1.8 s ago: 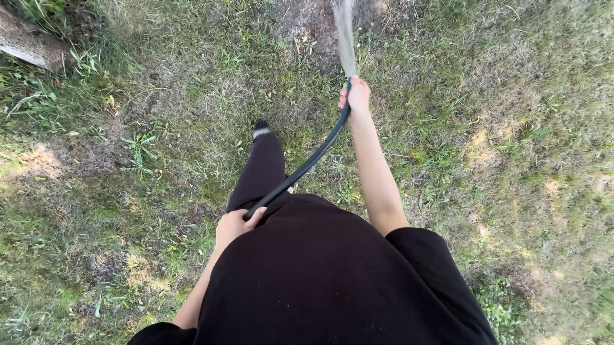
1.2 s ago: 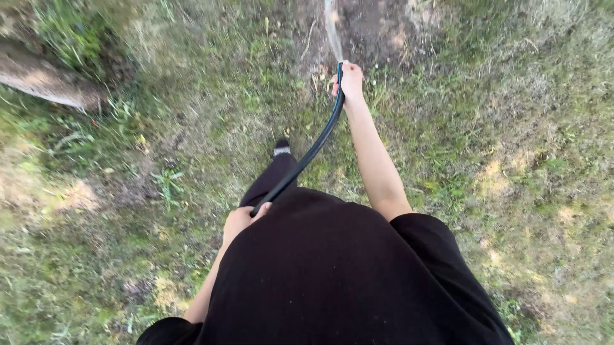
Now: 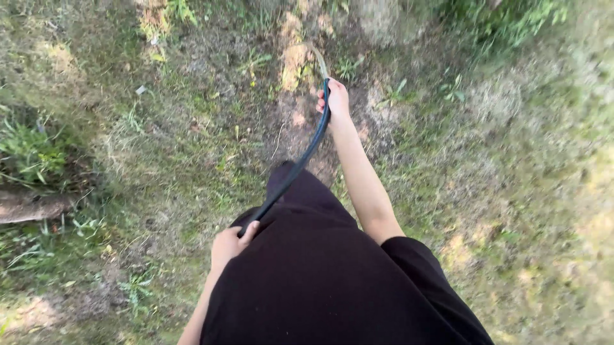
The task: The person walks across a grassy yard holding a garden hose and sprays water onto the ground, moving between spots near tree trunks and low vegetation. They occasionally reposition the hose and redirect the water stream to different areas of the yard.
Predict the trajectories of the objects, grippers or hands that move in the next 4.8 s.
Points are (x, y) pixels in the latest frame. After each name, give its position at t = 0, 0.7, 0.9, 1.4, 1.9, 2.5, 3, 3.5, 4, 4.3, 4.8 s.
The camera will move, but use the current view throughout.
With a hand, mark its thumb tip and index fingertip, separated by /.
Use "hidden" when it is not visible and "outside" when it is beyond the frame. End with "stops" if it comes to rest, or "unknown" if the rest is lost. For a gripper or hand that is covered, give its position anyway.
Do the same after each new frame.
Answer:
black garden hose with blue stripe: (299, 167) (306, 56) (285, 12) outside outside outside outside outside outside outside outside
left hand: (255, 224)/(243, 240) (261, 116)/(252, 140) (237, 59)/(224, 85) outside outside outside outside outside outside outside outside
right hand: (332, 80)/(325, 81) outside outside outside outside outside outside outside outside outside outside

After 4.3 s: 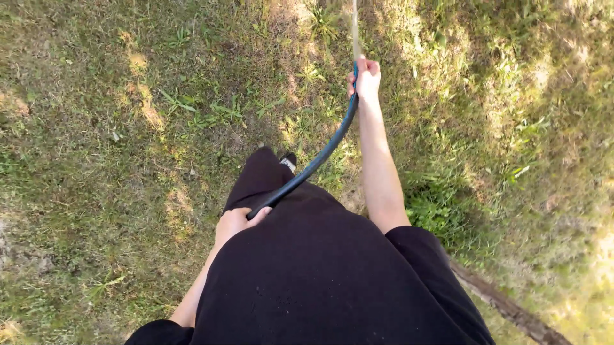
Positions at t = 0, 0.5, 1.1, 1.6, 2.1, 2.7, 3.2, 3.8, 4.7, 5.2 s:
black garden hose with blue stripe: (320, 159) (351, 97) outside outside outside outside outside outside outside outside
left hand: (268, 209)/(252, 226) (301, 136)/(282, 154) outside outside outside outside outside outside outside outside
right hand: (362, 57)/(359, 66) outside/(380, 4) outside outside outside outside outside outside outside outside

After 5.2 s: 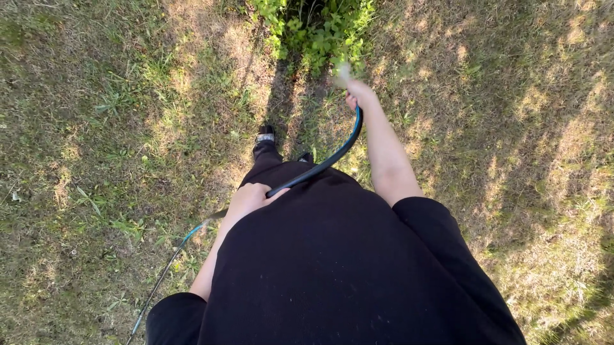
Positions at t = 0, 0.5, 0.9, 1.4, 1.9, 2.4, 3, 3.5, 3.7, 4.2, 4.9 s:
black garden hose with blue stripe: (328, 162) (328, 159) (331, 160) (349, 174) (350, 185) (352, 177) (336, 160) (327, 155) (324, 151) (316, 148) (314, 147)
left hand: (287, 191)/(265, 204) (288, 191)/(265, 204) (290, 188)/(267, 201) (308, 192)/(282, 197) (311, 195)/(285, 198) (308, 190)/(282, 193) (291, 184)/(268, 194) (279, 183)/(260, 190) (272, 179)/(252, 187) (262, 173)/(243, 181) (257, 174)/(245, 178)
right hand: (344, 79)/(346, 90) (348, 58)/(346, 75) (349, 67)/(347, 83) (393, 106)/(389, 113) (391, 124)/(388, 131) (408, 106)/(399, 118) (371, 68)/(367, 82) (351, 63)/(351, 79) (338, 67)/(340, 80) (332, 60)/(336, 77) (338, 60)/(338, 58)

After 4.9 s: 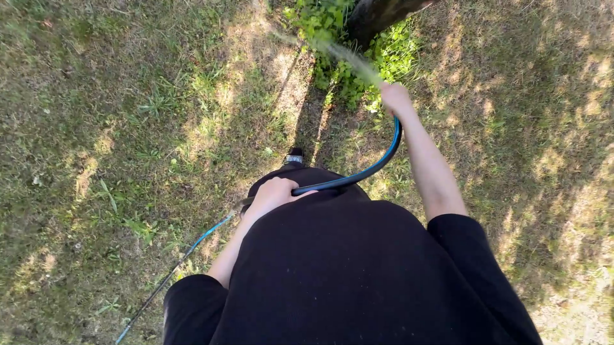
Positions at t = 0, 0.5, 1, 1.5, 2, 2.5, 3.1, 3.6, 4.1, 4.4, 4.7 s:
black garden hose with blue stripe: (360, 176) (363, 174) (360, 170) (367, 167) (370, 186) (363, 201) (336, 229) (311, 251) (299, 262) (291, 273) (287, 274)
left hand: (315, 195)/(297, 197) (315, 189)/(296, 193) (313, 190)/(296, 196) (334, 205)/(310, 214) (358, 236)/(337, 246) (347, 257)/(328, 265) (315, 304)/(303, 305) (294, 334)/(290, 329) (292, 333)/(285, 328) (288, 342)/(283, 336) outside/(283, 338)
right hand: (386, 100)/(386, 99) (389, 94)/(390, 101) (374, 78)/(379, 91) (359, 58)/(367, 73) (331, 83)/(338, 90) (303, 109)/(320, 114) (274, 137)/(277, 137) (240, 162)/(255, 164) (220, 196)/(238, 192) (198, 209)/(216, 203) (194, 207)/(210, 206)

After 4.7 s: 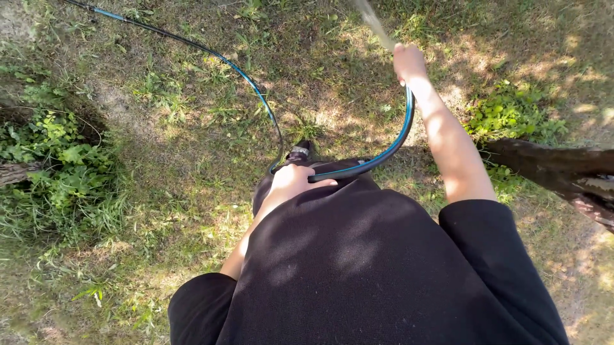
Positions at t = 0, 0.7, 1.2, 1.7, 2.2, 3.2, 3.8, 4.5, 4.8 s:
black garden hose with blue stripe: (376, 161) (376, 163) (382, 175) (376, 202) (339, 241) (251, 324) (265, 335) (259, 335) (271, 332)
left hand: (336, 186)/(314, 182) (331, 188)/(310, 183) (332, 191)/(309, 185) (329, 197)/(306, 188) (319, 225)/(299, 204) (250, 312)/(250, 279) (259, 311)/(259, 276) (257, 311)/(258, 278) (272, 307)/(273, 274)
right hand: (397, 47)/(392, 64) (404, 60)/(399, 68) (441, 94)/(424, 104) (444, 164)/(439, 165) (391, 231)/(387, 231) (300, 342)/(298, 341) outside outside outside

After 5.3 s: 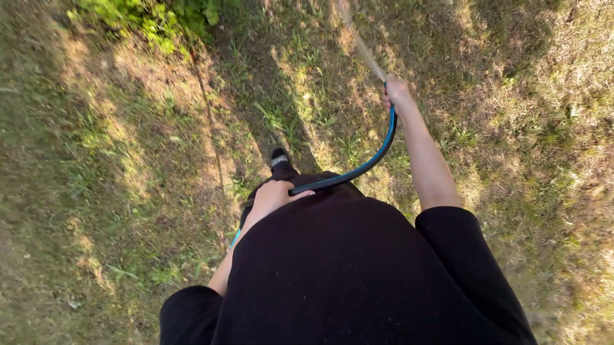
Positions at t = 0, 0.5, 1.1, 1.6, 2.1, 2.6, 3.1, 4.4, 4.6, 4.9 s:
black garden hose with blue stripe: (361, 170) (354, 128) (399, 81) (429, 81) (469, 63) (537, 21) (596, 28) outside outside outside
left hand: (312, 194)/(287, 200) (302, 163)/(279, 172) (351, 92)/(325, 106) (382, 64)/(353, 71) (446, 17)/(411, 20) outside outside outside outside outside
right hand: (398, 69)/(391, 88) (395, 32)/(388, 46) (451, 3)/(440, 19) (499, 43)/(484, 51) (535, 76)/(520, 77) (578, 19)/(565, 23) outside outside outside outside

